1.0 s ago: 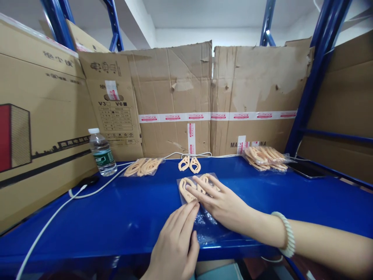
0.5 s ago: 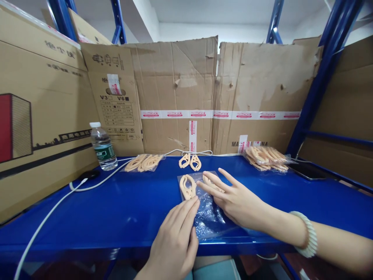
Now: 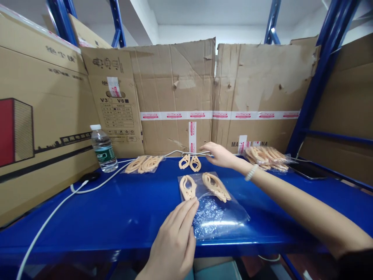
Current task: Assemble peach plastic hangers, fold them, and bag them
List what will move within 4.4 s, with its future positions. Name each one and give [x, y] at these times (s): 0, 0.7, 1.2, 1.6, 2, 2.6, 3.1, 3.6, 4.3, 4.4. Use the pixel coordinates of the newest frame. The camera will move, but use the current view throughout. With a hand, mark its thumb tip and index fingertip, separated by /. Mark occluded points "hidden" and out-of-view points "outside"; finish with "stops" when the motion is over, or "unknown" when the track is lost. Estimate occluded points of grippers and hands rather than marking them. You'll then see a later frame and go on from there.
folded peach plastic hanger: [195, 163] [213, 164] [219, 224] [196, 197] [188, 188] [187, 187] [187, 187] [187, 187] [187, 187] [189, 194]
folded peach plastic hanger: [184, 162] [184, 162] [184, 162] [184, 162] [184, 162] [185, 163] [219, 168] [204, 183] [206, 187] [210, 192]
left hand: [188, 227]/[200, 202] [186, 229]/[200, 202] [187, 226]/[197, 201] [188, 225]/[196, 198] [186, 225]/[196, 200] [186, 226]/[196, 203] [187, 227]/[196, 199] [187, 224]/[195, 196] [181, 218]/[189, 220] [182, 218]/[189, 223]
right hand: [207, 156]/[199, 155] [223, 163]/[222, 164] [258, 228]/[245, 225] [203, 216]/[199, 214] [204, 201]/[197, 202] [185, 166]/[183, 162] [228, 168]/[223, 163] [202, 202]/[203, 203] [234, 208]/[233, 209] [238, 206]/[244, 214]

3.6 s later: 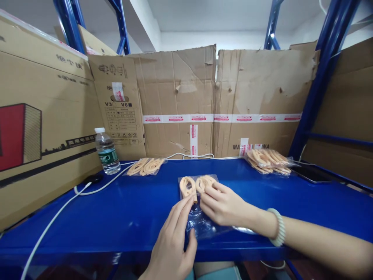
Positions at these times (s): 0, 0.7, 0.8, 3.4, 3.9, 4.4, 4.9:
clear plastic bag with peach hangers: [205, 210] [207, 207] [208, 205] [266, 153] [265, 157] stops
folded peach plastic hanger: [188, 188] [188, 188] [190, 197] hidden hidden hidden hidden
folded peach plastic hanger: [205, 186] [207, 190] [212, 195] hidden hidden hidden hidden
flat clear packet of peach hangers: [145, 166] [145, 166] [145, 166] [145, 166] [145, 166] [150, 167] [189, 185]
left hand: [189, 226]/[196, 198] [183, 220]/[190, 223] [184, 221]/[190, 226] [257, 139]/[254, 140] [229, 164]/[229, 163] [154, 163]/[152, 159] [193, 188]/[196, 173]
right hand: [203, 204]/[204, 205] [236, 212]/[235, 213] [240, 209]/[246, 217] unknown

